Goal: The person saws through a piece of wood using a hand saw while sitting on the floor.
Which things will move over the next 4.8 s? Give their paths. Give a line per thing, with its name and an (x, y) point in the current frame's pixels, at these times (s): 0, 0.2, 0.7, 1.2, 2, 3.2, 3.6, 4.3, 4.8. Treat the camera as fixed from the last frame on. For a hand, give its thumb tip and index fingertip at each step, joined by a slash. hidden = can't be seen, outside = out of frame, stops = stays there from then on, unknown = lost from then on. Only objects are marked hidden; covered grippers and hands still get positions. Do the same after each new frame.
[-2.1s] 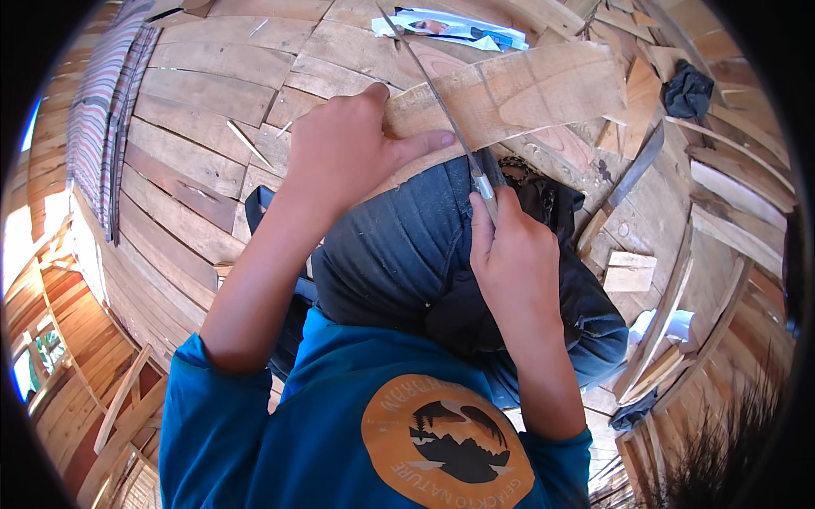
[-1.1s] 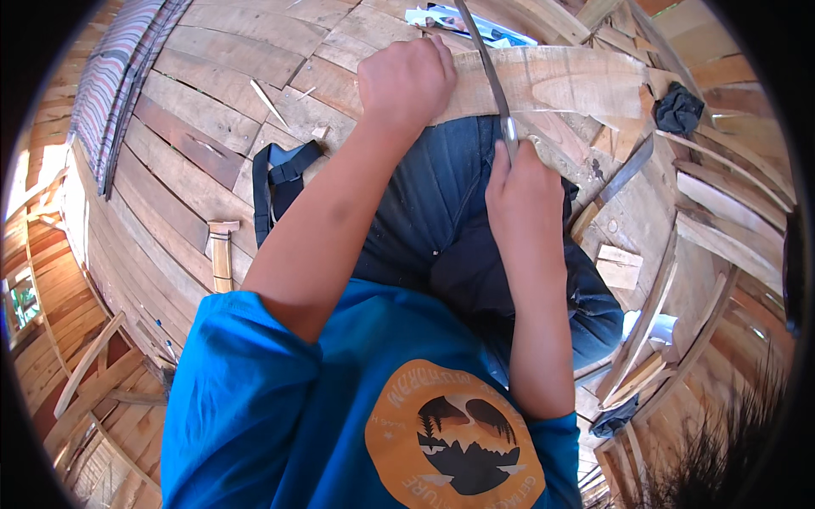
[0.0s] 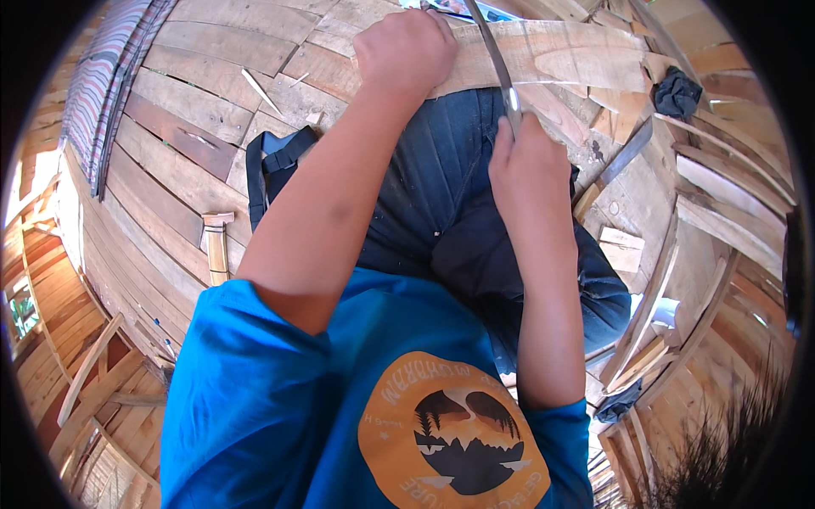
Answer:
light wooden plank: (494, 53) (498, 71) (495, 54) (491, 44) (491, 52) (501, 57) (502, 55) (498, 44) (498, 50)
hand saw with long wooden handle: (511, 98) (512, 116) (511, 102) (508, 77) (504, 108) (522, 133) (513, 101) (530, 145) (507, 96)
left hand: (431, 14)/(420, 35) (434, 22)/(423, 42) (432, 12)/(420, 33) (429, 12)/(418, 32) (428, 8)/(412, 33) (437, 9)/(422, 28) (441, 7)/(425, 25) (442, 7)/(422, 20) (433, 4)/(414, 19)
right hand: (504, 128)/(514, 141) (504, 138)/(515, 155) (507, 136)/(515, 147) (503, 124)/(513, 132) (500, 138)/(507, 145) (504, 150)/(511, 164) (504, 141)/(514, 153) (514, 165)/(522, 173) (500, 151)/(509, 157)

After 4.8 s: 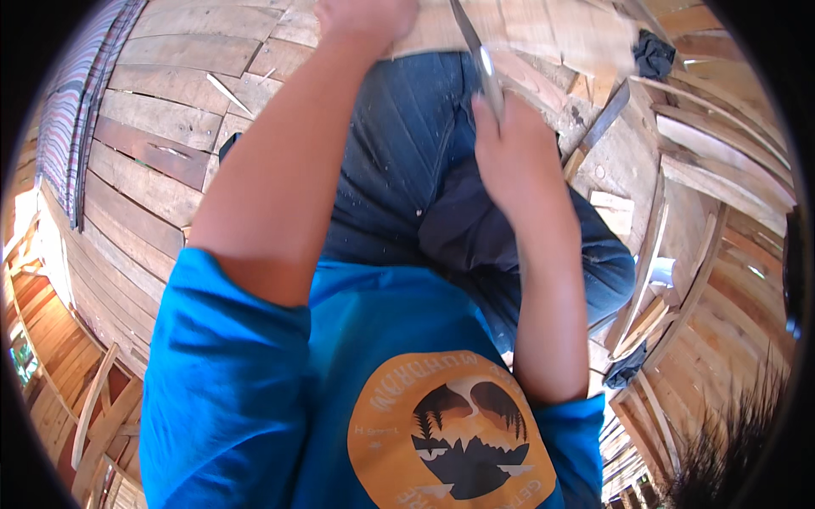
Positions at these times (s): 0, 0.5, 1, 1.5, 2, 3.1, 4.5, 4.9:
light wooden plank: (469, 22) (481, 22) (472, 20) (475, 22) (484, 20) (486, 19) (481, 15) (487, 13)
hand saw with long wooden handle: (485, 62) (512, 128) (486, 33) (497, 110) (525, 106) (509, 49) (494, 29) (510, 45)
right hand: (484, 117)/(493, 125) (497, 139)/(500, 146) (476, 81)/(490, 97) (493, 115)/(485, 160) (521, 112)/(511, 158) (502, 65)/(508, 131) (502, 56)/(496, 119) (500, 63)/(509, 124)

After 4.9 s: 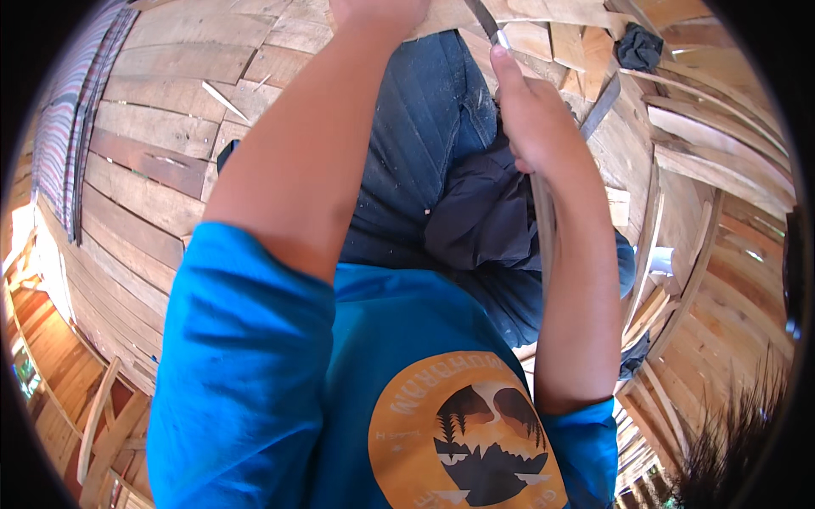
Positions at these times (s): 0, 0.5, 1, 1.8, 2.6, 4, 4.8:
light wooden plank: (474, 10) (479, 20) (475, 21) (501, 29) (600, 3) (481, 108) (448, 75)
hand saw with long wooden handle: (498, 39) (494, 75) (498, 113) (529, 189) (671, 280) (627, 163) (624, 104)
left hand: outside outside outside outside outside (526, 201)/(526, 209) (397, 106)/(348, 51)
right hand: (489, 57)/(502, 117) (499, 89)/(490, 140) (493, 123)/(485, 173) (514, 218)/(507, 253) (650, 271)/(635, 286) (582, 180)/(606, 189) (597, 112)/(586, 123)

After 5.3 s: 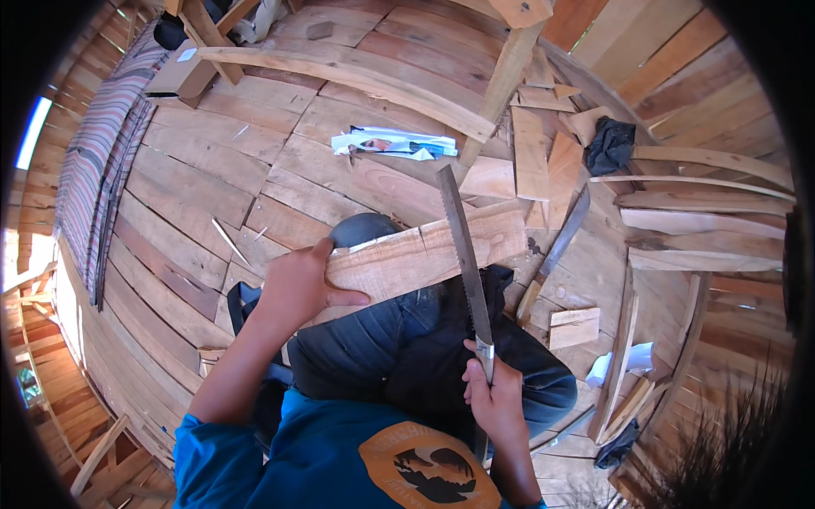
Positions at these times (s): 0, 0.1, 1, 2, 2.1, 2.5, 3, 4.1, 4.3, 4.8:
light wooden plank: (410, 260) (411, 258) (405, 265) (404, 247) (397, 239) (387, 237) (392, 225) (383, 233) (382, 232) (392, 240)
hand saw with long wooden handle: (485, 350) (482, 352) (469, 344) (478, 342) (474, 331) (461, 330) (466, 340) stops
left hand: (367, 308)/(327, 252) (367, 308)/(327, 251) (368, 306)/(328, 252) (376, 281)/(324, 247) (372, 274)/(319, 242) (378, 258)/(319, 216) (387, 251)/(320, 213) (385, 252)/(321, 223) (387, 254)/(321, 223) (400, 247)/(335, 212)
right hand: (469, 363)/(468, 345) (470, 364)/(470, 343) (460, 358)/(466, 344) (468, 351)/(474, 348) (464, 343)/(470, 342) (452, 344)/(458, 347) (454, 347)/(462, 352) (458, 344)/(466, 352) (457, 347)/(466, 356) (458, 352)/(467, 360)

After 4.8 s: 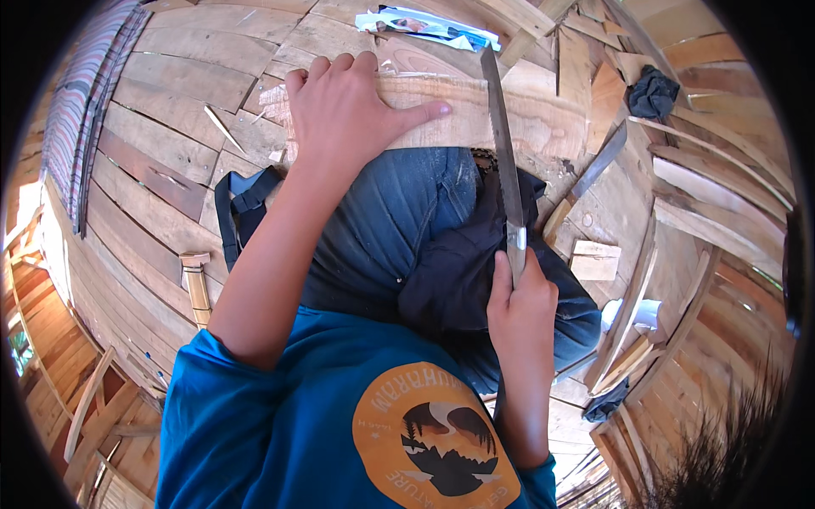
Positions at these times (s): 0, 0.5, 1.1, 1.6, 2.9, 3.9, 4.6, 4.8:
light wooden plank: (430, 112) (438, 114) (449, 106) (452, 95) (456, 98) (470, 96) (462, 83) (470, 98)
hand saw with long wooden handle: (517, 237) (515, 214) (525, 171) (516, 147) (526, 156) (525, 162) (520, 129) (534, 160)
left hand: (440, 120)/(361, 75) (446, 116)/(368, 67) (454, 77)/(377, 50) (445, 68)/(367, 55) (451, 51)/(385, 49) (446, 51)/(383, 56) (443, 46)/(377, 51) (457, 54)/(391, 52)
right hand: (501, 255)/(508, 267) (500, 242)/(506, 251) (506, 231)/(519, 214) (500, 194)/(512, 199) (509, 208)/(521, 209) (503, 228)/(515, 223) (511, 200)/(525, 188) (512, 222)/(525, 208)

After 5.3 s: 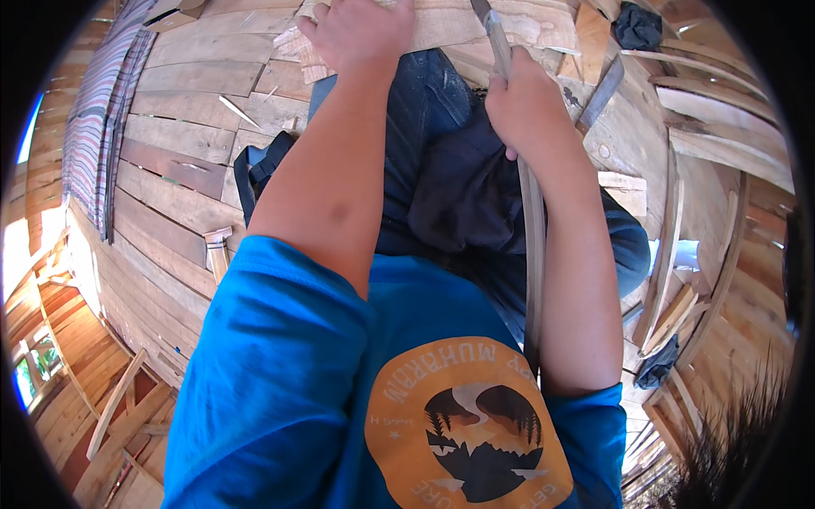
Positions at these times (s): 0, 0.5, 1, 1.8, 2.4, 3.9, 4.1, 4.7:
light wooden plank: (430, 20) (439, 29) (446, 47) (422, 35) (424, 37) (396, 49) (387, 61) (402, 63)
hand saw with long wooden handle: (492, 22) outside (555, 103) (526, 134) (536, 157) (506, 152) (497, 162) (444, 61)
left hand: outside/(354, 5) outside/(364, 4) (412, 4)/(374, 10) (424, 51)/(350, 27) (423, 47)/(349, 26) (338, 87)/(317, 50) (324, 94)/(319, 80) (315, 103)/(334, 85)
right hand: (498, 77)/(508, 71) (503, 49)/(518, 42) (534, 153)/(536, 150) (517, 165)/(519, 164) (529, 183)/(527, 186) (502, 178)/(508, 186) (501, 189)/(504, 194) (453, 94)/(467, 109)

